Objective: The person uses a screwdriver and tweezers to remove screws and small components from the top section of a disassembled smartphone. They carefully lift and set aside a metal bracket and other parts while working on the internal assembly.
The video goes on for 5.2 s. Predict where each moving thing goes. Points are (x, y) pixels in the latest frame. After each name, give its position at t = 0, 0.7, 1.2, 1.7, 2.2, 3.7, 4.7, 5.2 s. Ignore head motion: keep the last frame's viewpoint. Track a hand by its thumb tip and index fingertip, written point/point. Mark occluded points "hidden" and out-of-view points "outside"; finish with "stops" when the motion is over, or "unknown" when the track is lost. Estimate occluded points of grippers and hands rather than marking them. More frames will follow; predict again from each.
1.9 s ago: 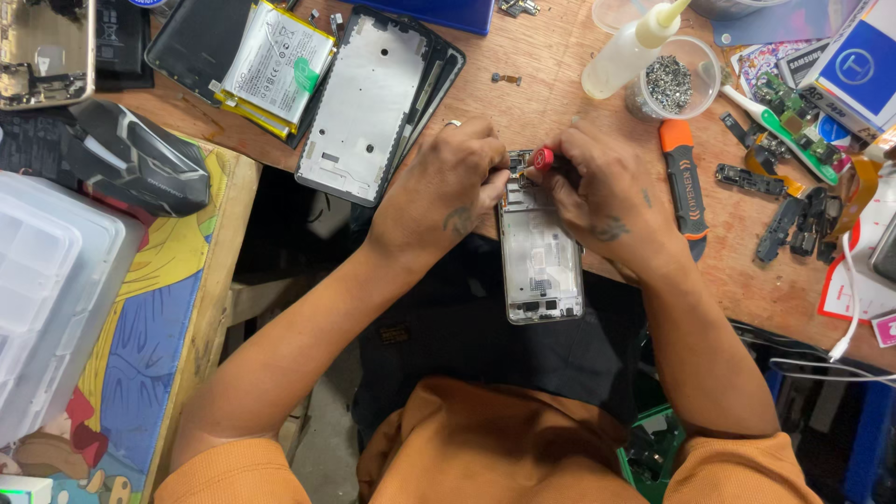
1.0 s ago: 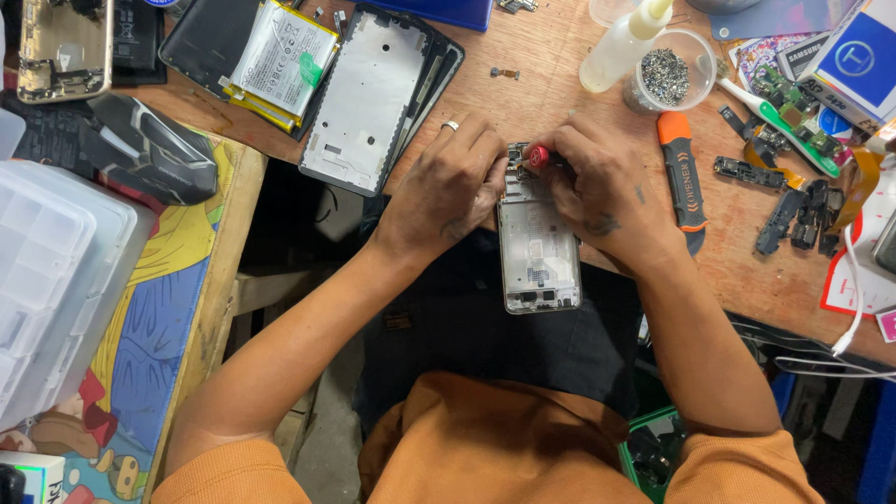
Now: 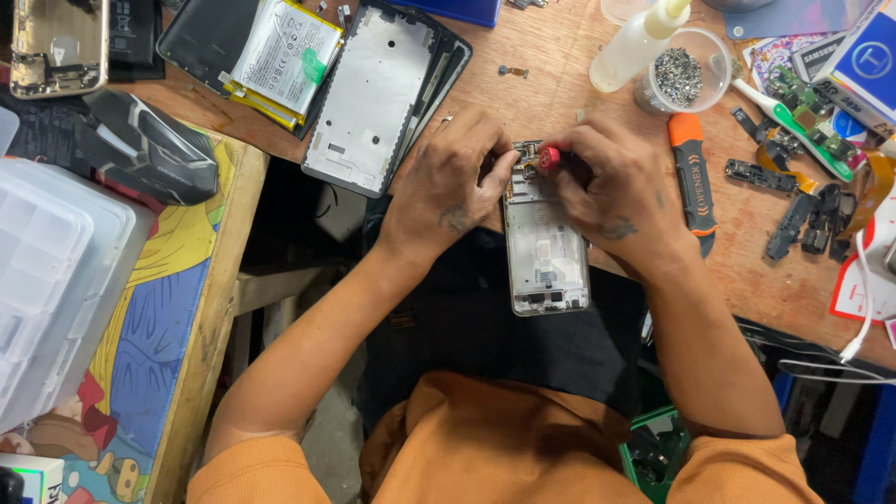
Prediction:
red-capped precision screwdriver: (545, 158) (592, 141) (571, 135) (543, 134) (576, 119) (569, 122) (548, 142) (565, 141)
right hand: (555, 170)/(552, 150) (558, 149)/(619, 93) (538, 138)/(587, 81) (511, 145)/(553, 81) (545, 130)/(602, 48) (534, 137)/(591, 62) (517, 153)/(560, 96) (537, 150)/(584, 89)

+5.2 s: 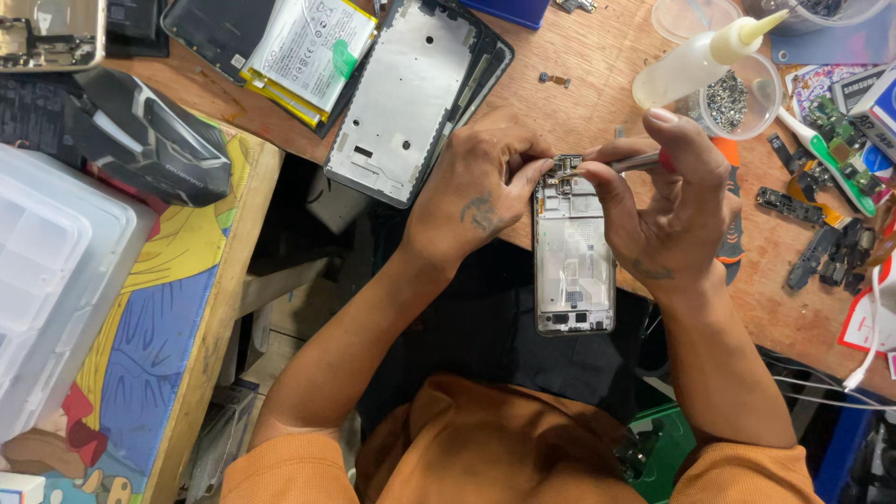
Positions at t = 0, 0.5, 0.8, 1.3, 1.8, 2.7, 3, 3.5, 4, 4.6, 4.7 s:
red-capped precision screwdriver: (624, 165) (627, 161) (648, 157) (665, 127) (595, 154) (592, 157) (597, 157) (595, 157) (709, 193) (604, 177) (607, 173)
right hand: (586, 169)/(660, 116) (588, 163)/(661, 115) (600, 158)/(678, 123) (629, 139)/(635, 127) (565, 195)/(582, 165) (561, 193)/(583, 170) (570, 189)/(577, 167) (559, 195)/(579, 169) (641, 157)/(644, 141) (573, 174)/(627, 132) (574, 168)/(631, 123)

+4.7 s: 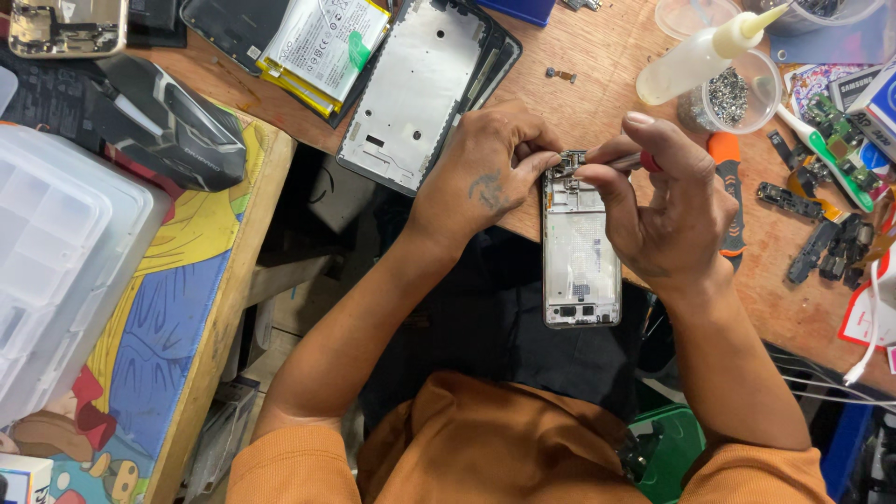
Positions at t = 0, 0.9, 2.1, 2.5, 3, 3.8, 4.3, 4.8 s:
red-capped precision screwdriver: (616, 165) (596, 146) (601, 153) (612, 145) (645, 130) outside outside (638, 173)
left hand: (560, 158)/(558, 149) (559, 153)/(547, 148) (558, 156)/(555, 146) (562, 156)/(557, 149) (559, 157)/(561, 148) (745, 151)/(741, 142) (631, 143)/(645, 131) (543, 168)/(556, 146)
right hand: (583, 161)/(640, 115) (592, 162)/(605, 109) (571, 173)/(611, 119) (578, 153)/(629, 93) (641, 134)/(719, 65) outside outside (615, 168)/(679, 121)

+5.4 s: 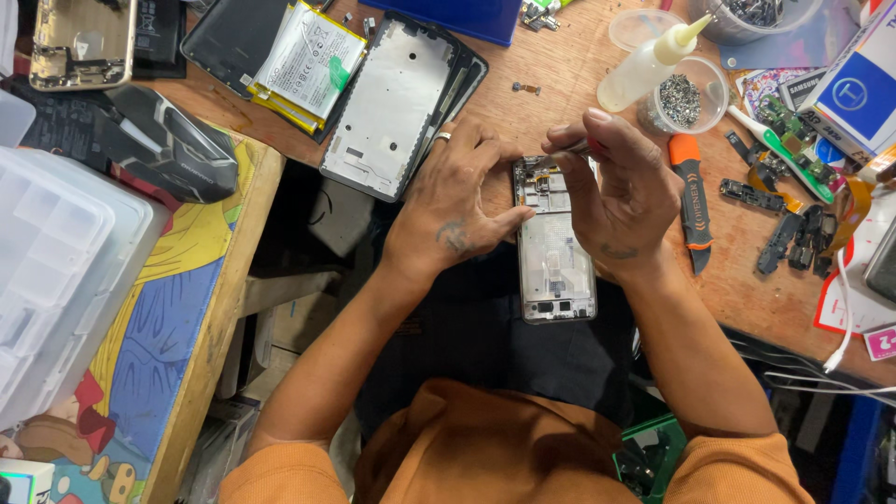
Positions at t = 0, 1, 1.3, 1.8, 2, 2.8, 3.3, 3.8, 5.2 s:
red-capped precision screwdriver: (574, 150) (565, 144) (553, 143) (554, 138) (553, 142) (588, 132) (640, 128) (862, 120) (567, 173)
left hand: (528, 222)/(515, 155) (530, 221)/(514, 154) (527, 218)/(519, 150) (527, 217)/(515, 148) (527, 214)/(514, 146) (524, 209)/(508, 152) (546, 182)/(540, 169) (679, 98)/(697, 89) (545, 177)/(533, 170)
right hand: (554, 150)/(588, 100) (543, 151)/(578, 104) (530, 153)/(548, 104) (546, 153)/(561, 100) (545, 143)/(564, 92) (581, 136)/(628, 82) (654, 124)/(719, 72) outside (559, 189)/(564, 164)

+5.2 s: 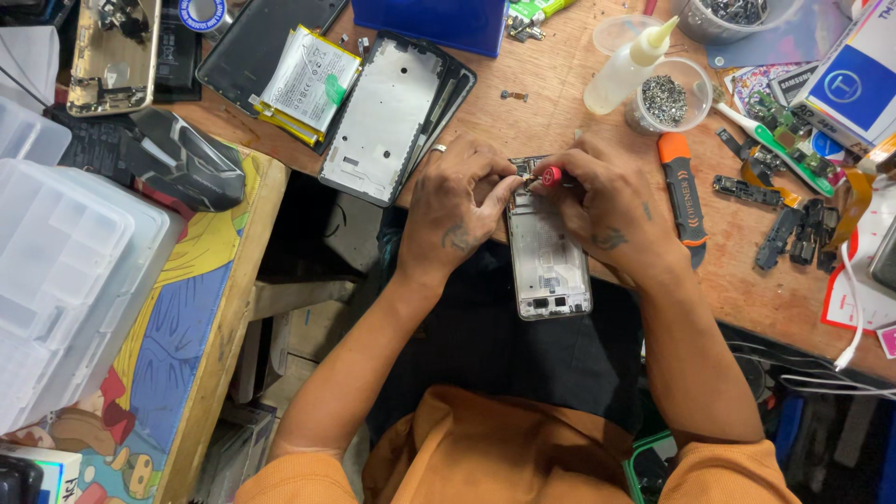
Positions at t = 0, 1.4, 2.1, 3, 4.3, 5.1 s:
red-capped precision screwdriver: (545, 178) (542, 177) (538, 182) (540, 191) stops
right hand: (539, 194)/(541, 170) (550, 186)/(538, 170) (549, 192)/(540, 177) (539, 200)/(526, 180) stops

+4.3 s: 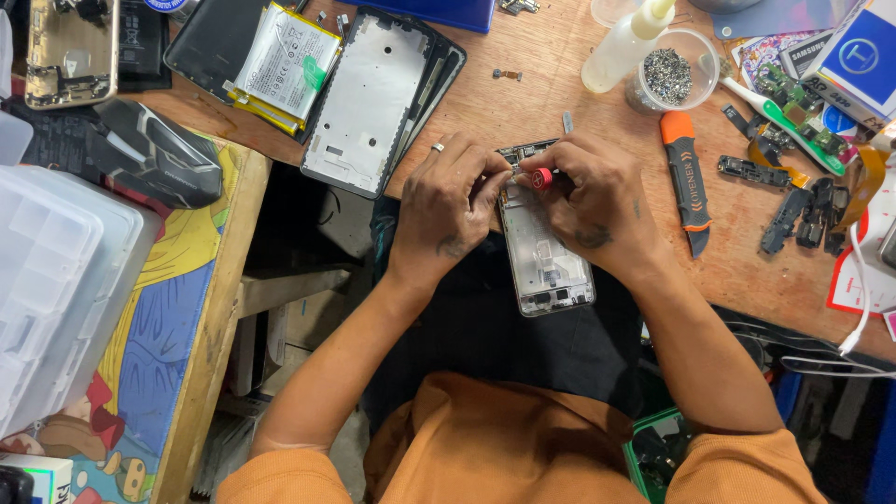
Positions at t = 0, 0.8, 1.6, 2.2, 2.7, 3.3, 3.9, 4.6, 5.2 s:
right hand: (526, 179)/(528, 164) (529, 181)/(523, 162) (538, 184)/(523, 161) (543, 183)/(522, 163) (545, 180)/(525, 157) (562, 180)/(529, 153) (546, 169)/(531, 148) (536, 175)/(528, 157) (547, 183)/(522, 161)

